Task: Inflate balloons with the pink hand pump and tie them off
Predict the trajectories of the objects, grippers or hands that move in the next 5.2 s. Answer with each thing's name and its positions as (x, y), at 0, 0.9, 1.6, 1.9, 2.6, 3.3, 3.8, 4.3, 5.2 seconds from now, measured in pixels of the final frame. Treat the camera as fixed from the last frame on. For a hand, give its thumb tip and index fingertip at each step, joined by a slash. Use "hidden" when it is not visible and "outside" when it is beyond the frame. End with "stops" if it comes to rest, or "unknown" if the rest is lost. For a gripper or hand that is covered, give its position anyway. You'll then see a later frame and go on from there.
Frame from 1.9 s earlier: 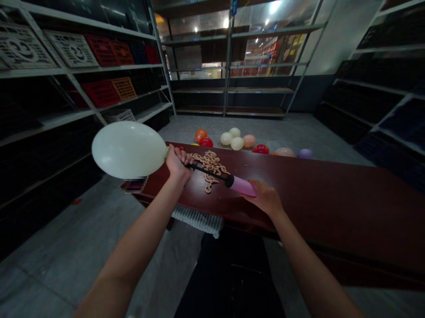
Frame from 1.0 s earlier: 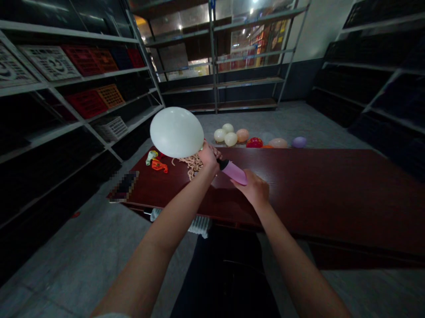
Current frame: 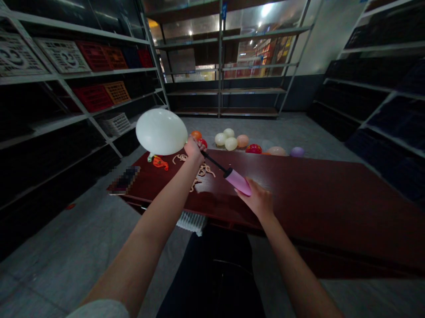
white balloon: (161, 132) hidden (162, 134) (193, 133) (174, 136) (158, 139) (181, 135) (138, 154) (184, 142)
pink hand pump: (234, 178) (229, 184) (233, 178) (240, 177) (227, 185) (231, 178) (233, 178) (224, 185) (235, 176)
right hand: (238, 190)/(244, 179) (234, 193)/(238, 182) (237, 188)/(243, 179) (240, 186)/(247, 177) (232, 194)/(236, 183) (236, 188)/(241, 178) (234, 186)/(240, 176) (230, 193)/(234, 182) (237, 184)/(242, 175)

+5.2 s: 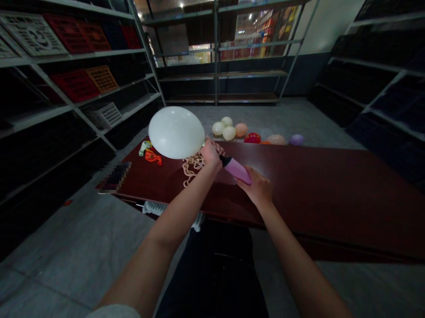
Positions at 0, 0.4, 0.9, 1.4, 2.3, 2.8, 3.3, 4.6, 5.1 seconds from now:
white balloon: (177, 133) (156, 141) (108, 143) (158, 117) (126, 140) (121, 130) (178, 125) (146, 116) (157, 141)
pink hand pump: (235, 169) (226, 173) (218, 177) (232, 169) (222, 176) (228, 171) (233, 167) (228, 168) (223, 171)
left hand: (208, 133)/(212, 147) (192, 143)/(192, 152) (154, 142)/(156, 151) (195, 126)/(200, 140) (169, 140)/(169, 151) (163, 125)/(169, 139) (209, 133)/(211, 145) (183, 125)/(185, 137) (193, 142)/(194, 152)
right hand: (237, 177)/(242, 167) (230, 183)/(234, 170) (226, 186)/(231, 173) (234, 177)/(240, 167) (228, 185)/(231, 172) (232, 180)/(237, 168) (234, 176)/(241, 166) (231, 177)/(236, 167) (228, 180)/(233, 168)

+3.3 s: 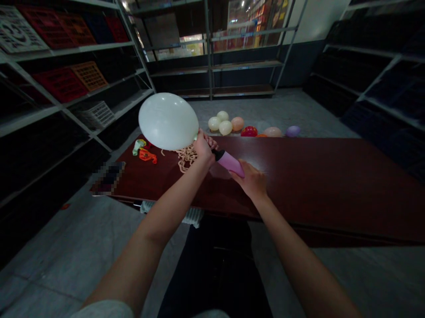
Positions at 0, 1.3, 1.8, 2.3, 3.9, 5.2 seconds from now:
white balloon: (169, 121) (134, 113) (148, 139) (91, 142) hidden (181, 106)
pink hand pump: (228, 162) (224, 164) (219, 166) (212, 172) (218, 170) (229, 169)
left hand: (202, 128)/(205, 141) (174, 122)/(177, 134) (186, 138)/(188, 148) (145, 136)/(147, 146) unknown
right hand: (230, 171)/(237, 161) (227, 172)/(232, 162) (224, 175)/(229, 164) (222, 179)/(225, 166) (224, 179)/(226, 167) (228, 177)/(233, 172)

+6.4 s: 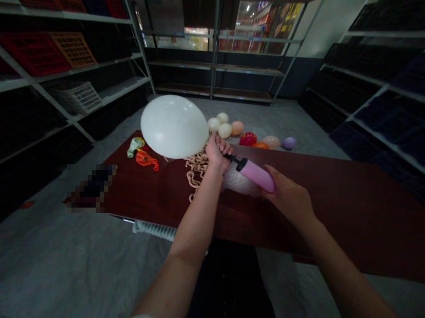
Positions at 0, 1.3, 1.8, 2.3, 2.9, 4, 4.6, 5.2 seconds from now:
white balloon: (175, 126) (155, 148) (148, 155) (160, 148) (148, 152) (164, 152) (144, 145) (166, 144)
pink hand pump: (253, 172) (238, 157) (258, 155) (248, 157) (250, 155) (244, 157) (265, 156) (247, 159)
left hand: (214, 129)/(216, 145) (195, 133)/(206, 148) (182, 136)/(195, 148) (195, 134)/(206, 149) (187, 135)/(198, 148) (199, 135)/(210, 150) (187, 134)/(197, 147) (202, 135)/(215, 151)
right hand: (263, 186)/(264, 168) (246, 162)/(248, 153) (268, 158)/(270, 150) (258, 160)/(258, 151) (263, 158)/(262, 151) (255, 161)/(255, 153) (275, 158)/(278, 150) (257, 161)/(258, 153)

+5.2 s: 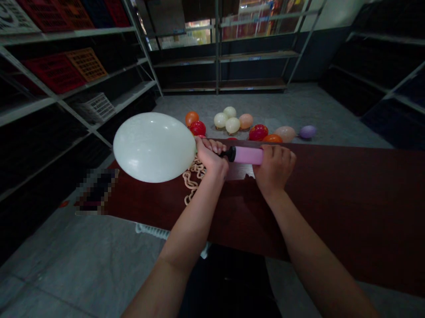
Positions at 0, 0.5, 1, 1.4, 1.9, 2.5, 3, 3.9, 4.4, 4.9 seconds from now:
white balloon: (155, 147) (141, 153) (63, 89) (160, 88) (142, 66) (94, 60) (180, 51) (5, 197) (99, 177) (137, 159)
pink hand pump: (246, 155) (251, 154) (253, 148) (244, 150) (232, 151) (224, 159) (236, 154) (225, 204) (229, 204) (262, 262)
left hand: (193, 133)/(208, 150) (186, 132)/(198, 146) (158, 82)/(171, 104) (212, 99)/(216, 116) (198, 100)/(198, 111) (169, 98)/(169, 106) (214, 112)/(213, 123) (120, 168)/(124, 186) (172, 169)/(179, 190) (197, 161)/(199, 184)
right hand: (260, 158)/(260, 148) (265, 156)/(265, 148) (260, 154)/(264, 150) (249, 162)/(254, 158) (237, 164)/(243, 158) (231, 170)/(236, 165) (236, 167)/(243, 161) (241, 206)/(242, 193) (241, 211)/(247, 200) (264, 286)/(270, 264)

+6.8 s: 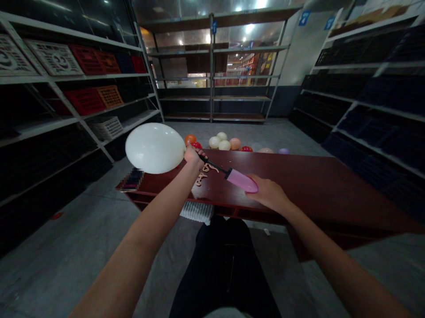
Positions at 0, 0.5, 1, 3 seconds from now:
pink hand pump: (238, 178) (223, 168) (233, 174) (227, 173)
right hand: (247, 193)/(245, 178) (232, 179)/(230, 164) (247, 184)/(242, 169) (236, 180)/(234, 170)

